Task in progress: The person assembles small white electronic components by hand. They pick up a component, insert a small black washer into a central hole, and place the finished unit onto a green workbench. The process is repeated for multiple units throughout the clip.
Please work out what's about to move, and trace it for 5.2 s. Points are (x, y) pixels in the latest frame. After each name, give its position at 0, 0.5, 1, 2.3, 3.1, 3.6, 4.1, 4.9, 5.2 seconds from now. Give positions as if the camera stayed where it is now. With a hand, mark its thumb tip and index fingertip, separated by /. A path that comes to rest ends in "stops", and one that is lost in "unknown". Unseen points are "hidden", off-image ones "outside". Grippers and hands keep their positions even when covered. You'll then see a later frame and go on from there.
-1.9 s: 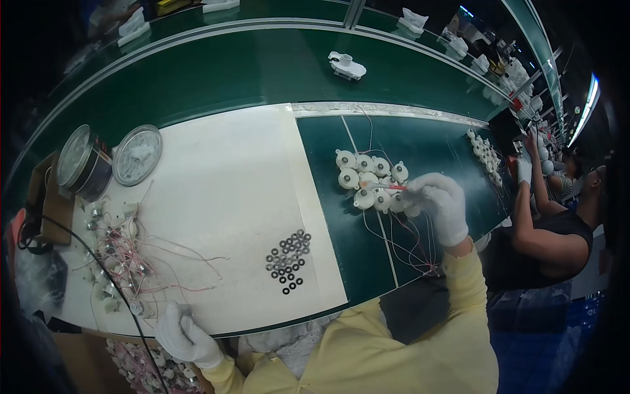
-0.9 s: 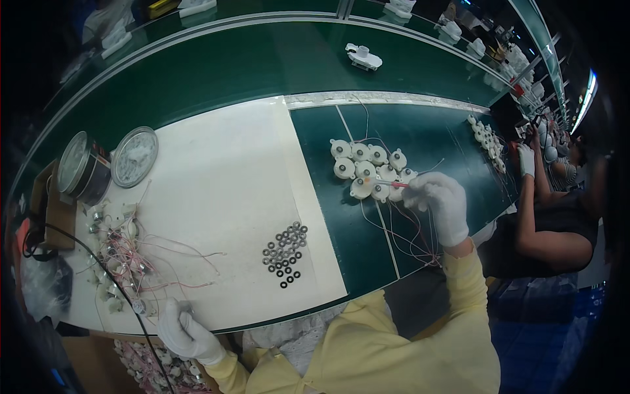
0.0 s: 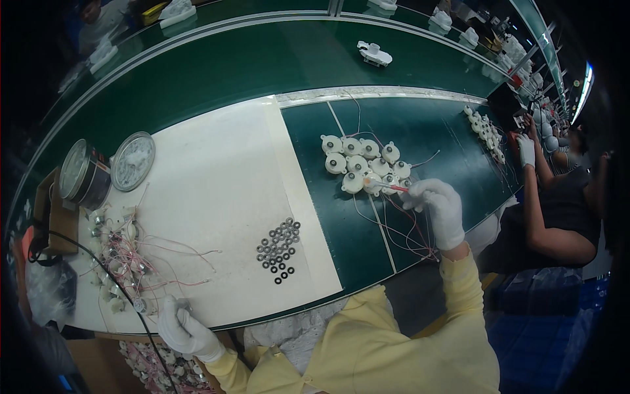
red-handled brush: (396, 187) (396, 185) (409, 180) (400, 185) (410, 179) (411, 172) (411, 178) stops
left hand: (175, 308)/(166, 296) (175, 307)/(163, 294) (173, 307)/(162, 295) (166, 301)/(155, 287) (169, 307)/(158, 294) stops
right hand: (424, 192)/(410, 192) (427, 193)/(413, 191) (434, 201)/(421, 181) (424, 204)/(410, 190) (434, 196)/(420, 184) (437, 176)/(421, 175) (435, 178)/(423, 178) (444, 176)/(431, 178) (443, 177)/(430, 179)

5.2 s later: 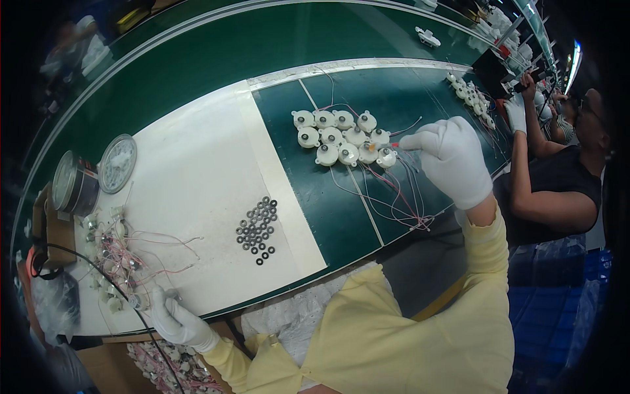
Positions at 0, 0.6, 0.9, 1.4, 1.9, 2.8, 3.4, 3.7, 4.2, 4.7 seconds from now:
red-handled brush: (396, 146) (401, 127) (400, 129) (404, 132) (414, 146) (412, 154) (390, 101) (113, 163) (136, 162) (136, 162)
left hand: (166, 298)/(153, 286) (164, 298)/(152, 285) (164, 300)/(151, 286) (163, 300)/(152, 286) (163, 300)/(151, 286) (163, 299)/(151, 286) (178, 292)/(164, 283) (184, 289)/(168, 281) (190, 312)/(171, 300) (265, 283)/(198, 202)
right hand: (425, 142)/(410, 145) (429, 125)/(414, 129) (427, 125)/(412, 130) (430, 131)/(415, 133) (443, 147)/(427, 148) (439, 159)/(426, 158) (434, 122)/(407, 105) (145, 136)/(128, 147) (215, 172)/(164, 119) (324, 277)/(305, 265)

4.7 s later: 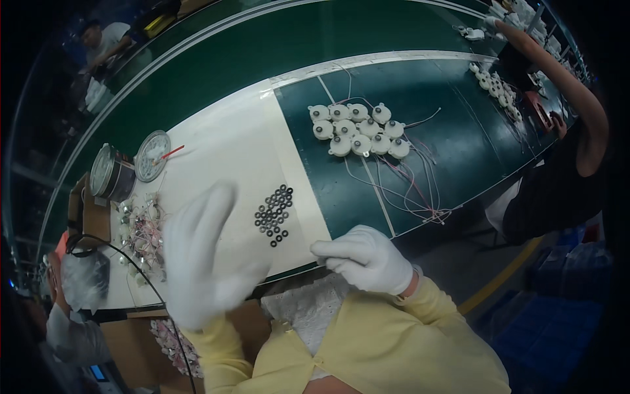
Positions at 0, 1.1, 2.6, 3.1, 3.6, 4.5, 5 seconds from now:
batch of white wired components: (358, 130) (475, 96) (486, 90) stops
white wired motor component: hidden hidden (129, 213) (144, 204) (172, 217) (84, 204) (158, 198)
left hand: (266, 259)/(214, 186) (447, 105)/(428, 78) (189, 210)/(157, 183) (136, 228)/(123, 216) (143, 187)/(138, 171) (161, 274)/(135, 263) (154, 234)/(127, 223)
right hand: (336, 265)/(315, 251) (449, 130)/(448, 119) (330, 176)/(306, 143) (146, 200)/(166, 188) (168, 203)/(183, 195) (76, 136)/(71, 142) outside

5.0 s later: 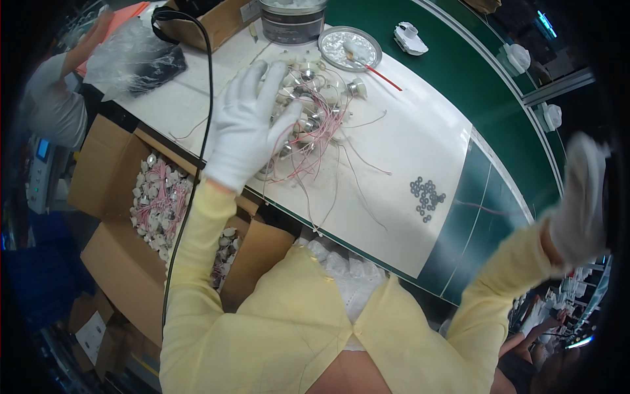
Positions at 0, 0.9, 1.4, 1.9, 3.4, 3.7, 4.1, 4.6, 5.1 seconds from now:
white wired motor component: (440, 159) (441, 230) (442, 228) (432, 218) (467, 225) (471, 220) (477, 214) stops
small black washer: hidden hidden hidden hidden (469, 223) (481, 211) stops
left hand: (290, 108)/(278, 69) (319, 213)/(329, 202) (310, 226)/(340, 202) (334, 228)/(353, 201) (327, 222)/(351, 195) stops

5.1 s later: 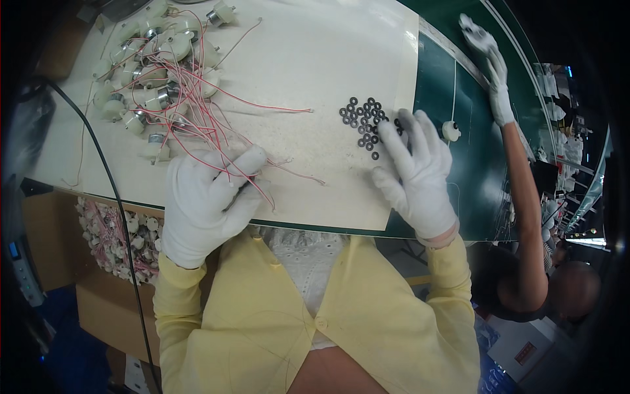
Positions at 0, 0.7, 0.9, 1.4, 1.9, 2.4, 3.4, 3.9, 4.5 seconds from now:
white wired motor component: hidden hidden (253, 195) (395, 296) (470, 240) (403, 184) (405, 146) (406, 171) (418, 166)
white wired motor component: (156, 147) (156, 147) (156, 147) (156, 147) (155, 144) (233, 148) (234, 151) stops
small black washer: hidden hidden hidden hidden hidden (390, 146) (393, 147) (405, 156) (418, 166)
left hand: (248, 190)/(259, 155) (241, 185)/(253, 149) (248, 200)/(258, 162) (315, 243)/(336, 206) (149, 160)/(139, 131) (231, 166)/(236, 132) (224, 168)/(235, 134) (229, 166)/(236, 133) (231, 167)/(238, 131)
right hand: (372, 172)/(389, 122) (373, 176)/(401, 127) (340, 218)/(352, 156) (365, 296)/(383, 286) (455, 248)/(453, 186) (397, 187)/(404, 149) (403, 157)/(408, 132) (405, 175)/(412, 156) (436, 202)/(424, 185)

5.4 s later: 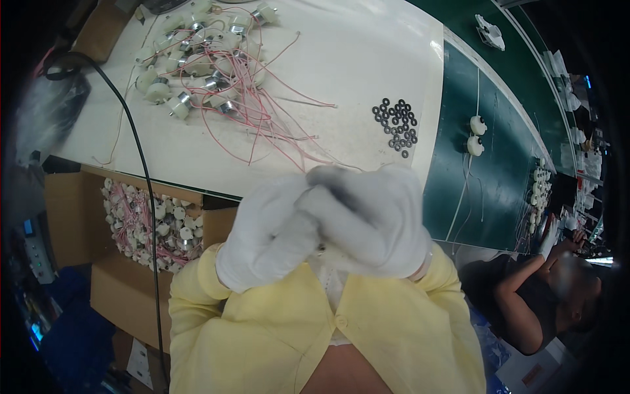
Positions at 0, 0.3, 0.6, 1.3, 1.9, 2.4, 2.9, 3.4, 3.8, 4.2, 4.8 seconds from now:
white wired motor component: (323, 241) (439, 245) (424, 199) (423, 167) (415, 156) (419, 176) (442, 179) (467, 185) (472, 171) (475, 174) (487, 150)
white wired motor component: (265, 15) (265, 15) (270, 18) (337, 145) (317, 154) (316, 163) stops
small black washer: (405, 154) (405, 154) (405, 154) (405, 154) (404, 152) (411, 172) (434, 181) hidden hidden hidden hidden
left hand: (319, 248)/(321, 213) (332, 201)/(338, 156) (269, 24)/outside (320, 141)/(324, 126) (316, 154)/(324, 111) (319, 163)/(327, 119) (316, 160)/(327, 118) (313, 161)/(327, 124) stops
right hand: (316, 232)/(309, 191) (400, 285)/(412, 218) (405, 208)/(419, 200) (420, 175)/(426, 156) (417, 165)/(418, 143) (418, 187)/(422, 167) (453, 164)/(452, 165) (453, 178)/(462, 172) (480, 161)/(475, 159) (466, 177)/(474, 162) (486, 161)/(491, 129)

